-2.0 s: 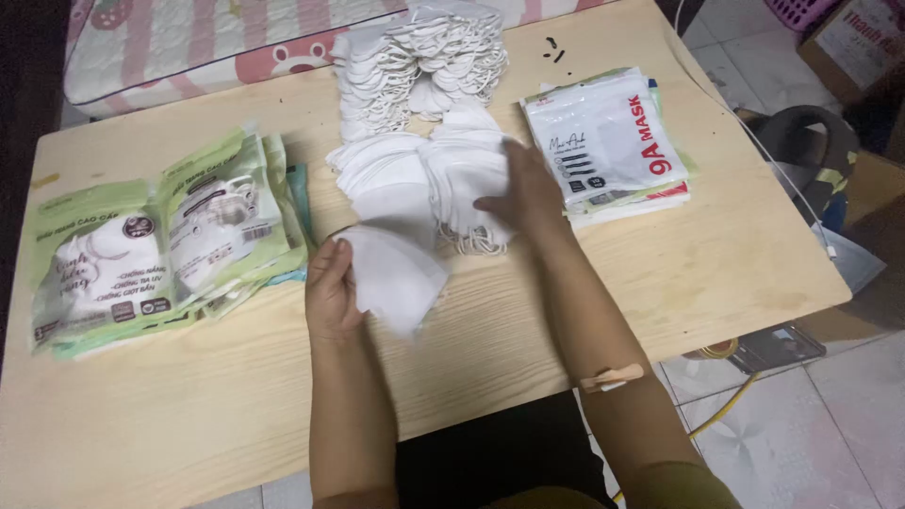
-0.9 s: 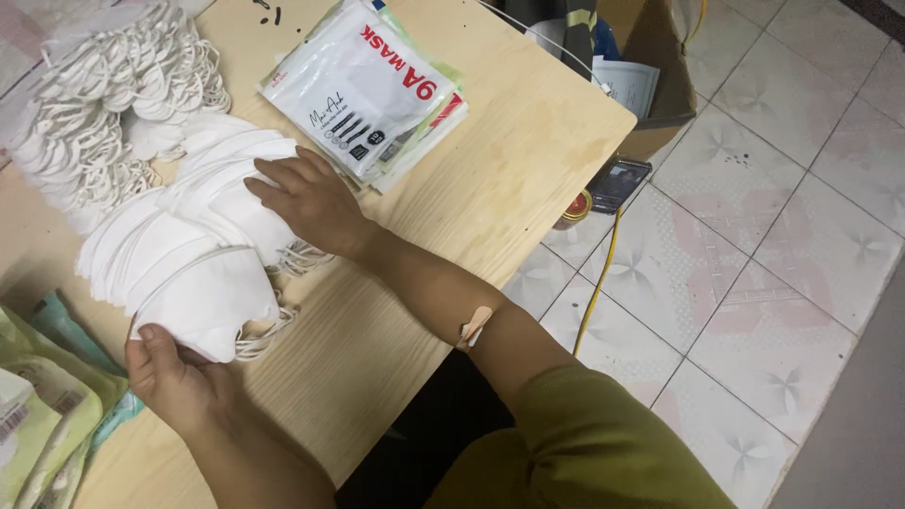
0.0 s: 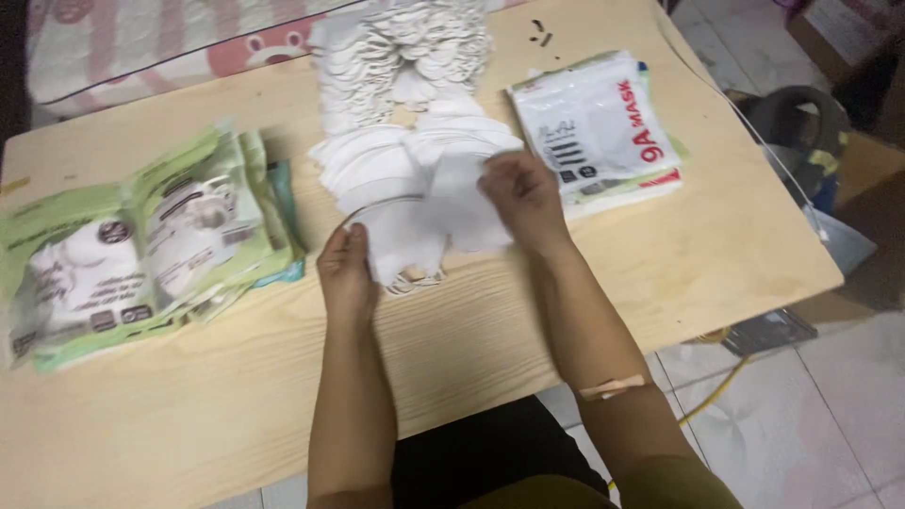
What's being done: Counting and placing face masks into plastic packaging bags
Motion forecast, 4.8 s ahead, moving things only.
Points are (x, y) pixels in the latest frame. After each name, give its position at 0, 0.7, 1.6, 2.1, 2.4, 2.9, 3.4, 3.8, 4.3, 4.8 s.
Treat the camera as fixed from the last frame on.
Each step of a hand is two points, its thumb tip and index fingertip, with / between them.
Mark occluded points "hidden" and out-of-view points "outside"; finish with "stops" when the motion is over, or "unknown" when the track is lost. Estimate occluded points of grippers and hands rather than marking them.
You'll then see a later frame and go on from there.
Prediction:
stack of white face masks: (402, 243) (419, 253) (423, 245) (425, 257) (426, 256) (427, 248) (418, 248) (428, 255) (431, 250) (427, 248)
white folded face mask: (470, 201) (436, 252) hidden hidden hidden hidden hidden hidden hidden hidden
white folded face mask: hidden (503, 184) (494, 199) (436, 259) (434, 258) hidden hidden hidden hidden hidden
white folded face mask: hidden hidden hidden (502, 187) (502, 187) (485, 191) (478, 236) (439, 257) hidden hidden
white folded face mask: hidden hidden hidden hidden hidden hidden hidden (497, 187) (490, 193) (483, 199)
left hand: (359, 226)/(360, 215) (389, 229)/(386, 212) (381, 229)/(381, 216) (398, 233)/(400, 217) (410, 241)/(405, 222) (389, 232)/(387, 218) (388, 227)/(387, 214) (393, 231)/(397, 215) (394, 232)/(390, 214) (391, 228)/(385, 213)
right hand: (480, 181)/(489, 163) (428, 219)/(426, 209) (492, 198)/(507, 163) (423, 232)/(425, 224) (421, 230)/(422, 223) (492, 192)/(496, 160) (475, 213)/(484, 195) (424, 238)/(430, 223) (465, 190)/(466, 170) (486, 189)/(493, 170)

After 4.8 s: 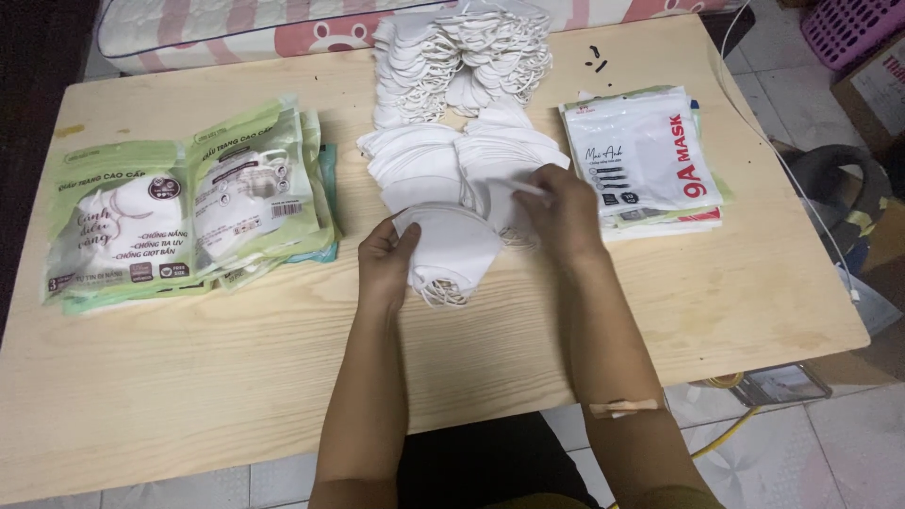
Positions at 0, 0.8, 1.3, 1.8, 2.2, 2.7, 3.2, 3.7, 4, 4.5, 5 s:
stack of white face masks: (450, 249) (447, 257) (448, 258) (442, 230) (444, 230) (445, 238) (448, 230) stops
white folded face mask: (512, 208) (458, 261) (457, 259) hidden hidden hidden hidden hidden hidden hidden hidden
white folded face mask: hidden (519, 187) (519, 187) (503, 189) (511, 198) (459, 232) hidden hidden hidden hidden hidden
white folded face mask: hidden hidden hidden hidden hidden (510, 174) (510, 174) (528, 170) (466, 236) (453, 235) hidden
left hand: (418, 225)/(413, 210) (418, 226)/(417, 210) (432, 233)/(427, 213) (406, 222)/(385, 194) (422, 228)/(419, 208) (414, 217)/(420, 204) (414, 213)/(417, 212) (412, 211)/(413, 211) (409, 212)/(416, 210) (416, 217)/(421, 212) (410, 212)/(413, 208)
right hand: (516, 199)/(525, 181) (452, 232)/(457, 222) (451, 224)/(454, 220) (510, 198)/(523, 166) (530, 180)/(537, 174) (473, 214)/(480, 191) (514, 190)/(524, 158) (566, 158)/(571, 161) (471, 211)/(477, 192) (457, 210)/(460, 197) (512, 193)/(523, 170)

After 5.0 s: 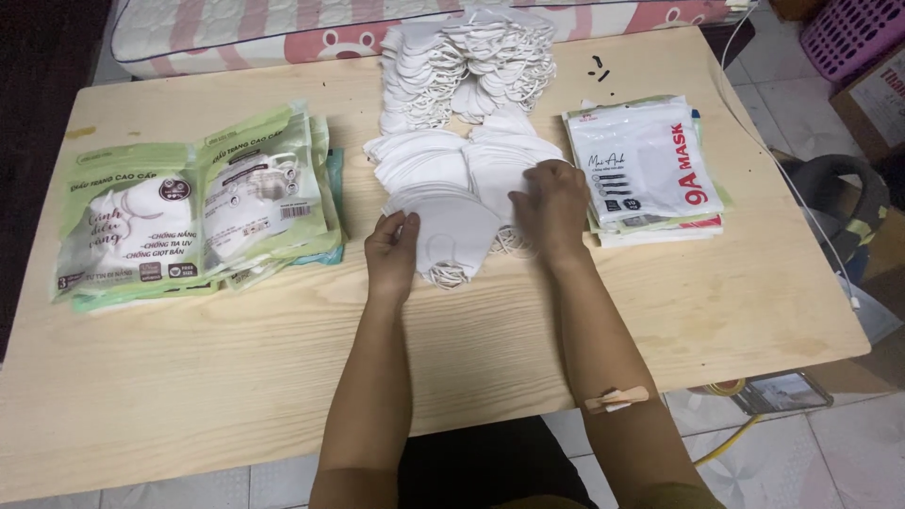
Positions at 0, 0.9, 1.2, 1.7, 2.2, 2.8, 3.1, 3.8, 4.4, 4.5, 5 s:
white folded face mask: (506, 181) (491, 217) (459, 236) hidden hidden hidden hidden hidden hidden hidden hidden
white folded face mask: hidden hidden (506, 178) (506, 178) (506, 178) (505, 185) (524, 163) (452, 234) hidden hidden hidden
right hand: (514, 199)/(526, 176) (512, 188)/(524, 177) (476, 210)/(481, 198) (514, 187)/(515, 170) (542, 178)/(547, 169) (521, 193)/(529, 180) (567, 166)/(577, 161) (462, 227)/(466, 194) (513, 195)/(530, 163) (516, 195)/(533, 163) (528, 181)/(534, 177)

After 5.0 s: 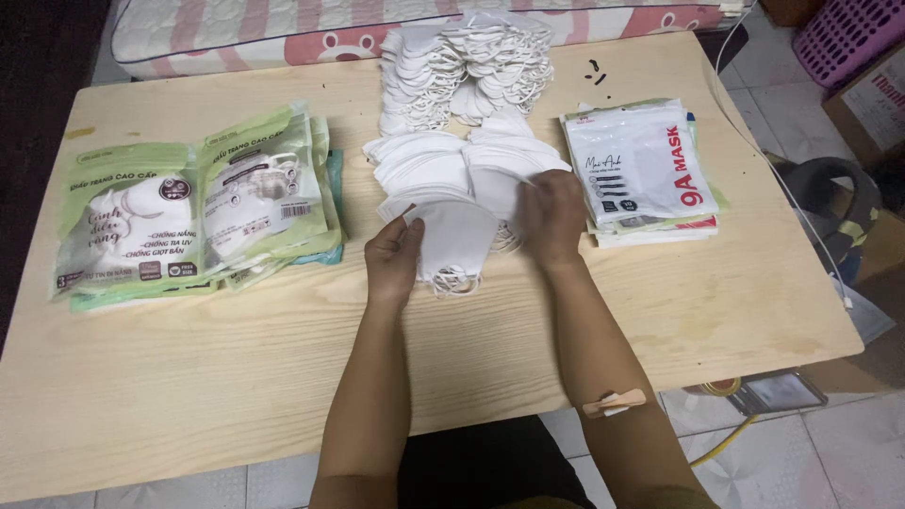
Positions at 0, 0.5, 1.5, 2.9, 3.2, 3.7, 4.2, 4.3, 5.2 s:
white folded face mask: (502, 195) (503, 232) (466, 222) hidden hidden hidden hidden hidden hidden
white folded face mask: hidden hidden hidden (502, 187) (506, 197) (487, 227) (458, 244) (458, 247) hidden
white folded face mask: hidden hidden hidden hidden hidden hidden (514, 172) (514, 172) (516, 193)
right hand: (528, 184)/(534, 180) (521, 193)/(533, 184) (495, 196)/(505, 190) (528, 188)/(531, 178) (535, 183)/(538, 181) (504, 197)/(515, 188) (475, 217)/(478, 209) (484, 208)/(487, 202) (541, 180)/(551, 178)

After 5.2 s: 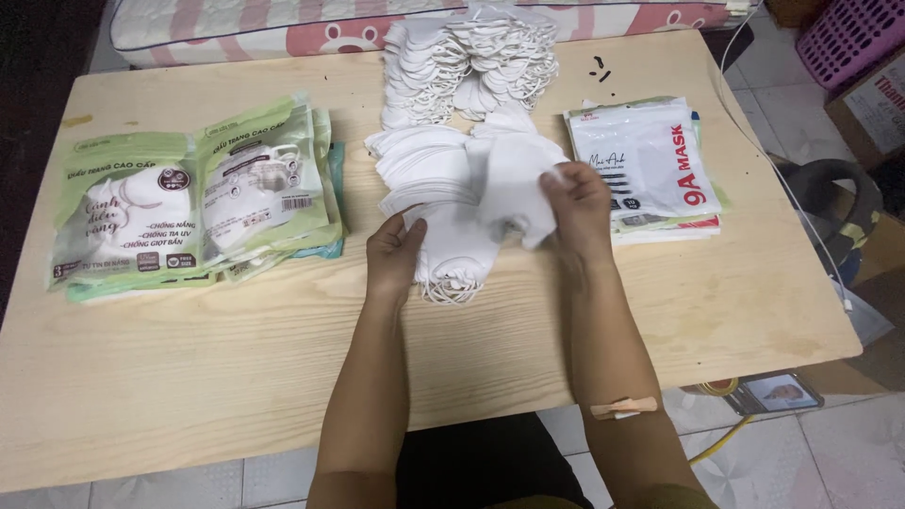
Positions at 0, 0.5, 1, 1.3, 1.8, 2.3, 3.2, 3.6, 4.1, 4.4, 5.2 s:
stack of white face masks: (455, 249) (458, 251) (458, 247) (452, 241) (450, 240) (452, 244) (453, 244) (457, 248) (419, 233) (461, 282) (458, 321)
white folded face mask: (520, 189) (462, 241) hidden hidden hidden hidden hidden hidden hidden hidden hidden
white folded face mask: hidden (509, 170) (509, 170) (509, 170) (526, 167) (458, 235) hidden hidden hidden hidden hidden
left hand: (422, 222)/(421, 206) (429, 223)/(425, 207) (423, 222)/(419, 208) (418, 219)/(413, 203) (419, 219)/(413, 203) (411, 216)/(410, 203) (418, 223)/(413, 204) (434, 232)/(428, 216) (397, 228)/(394, 204) (445, 254)/(433, 220) (401, 323)/(435, 284)
right hand: (546, 177)/(555, 175) (480, 217)/(485, 209) (512, 187)/(514, 180) (518, 195)/(548, 151) (570, 163)/(583, 161) (486, 208)/(489, 196) (484, 211)/(485, 201) (491, 217)/(494, 206) (463, 229)/(463, 205) (502, 287)/(495, 283) (474, 358)/(478, 306)

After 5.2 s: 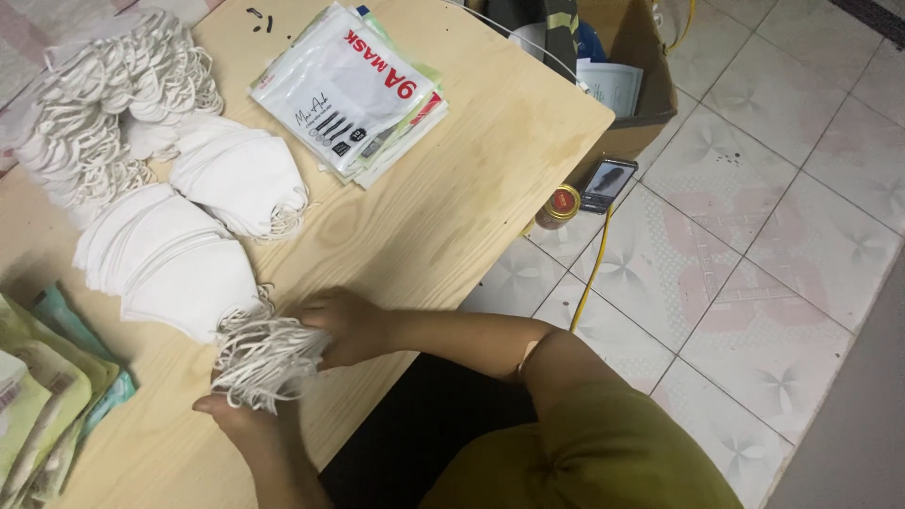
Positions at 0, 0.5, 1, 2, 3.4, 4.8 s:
stack of white face masks: (266, 361) (268, 381) (204, 325) (199, 381) (218, 375) (224, 373)
left hand: (189, 418)/(214, 349) (155, 437)/(189, 383) (207, 337)/(185, 325) (124, 359)/(171, 350) (147, 363)/(180, 370) (138, 353)/(181, 357)
right hand: (307, 377)/(285, 327) (285, 355)/(264, 328) (239, 231)/(224, 207) (216, 391)/(190, 354) (231, 362)/(207, 351) (225, 356)/(198, 338)

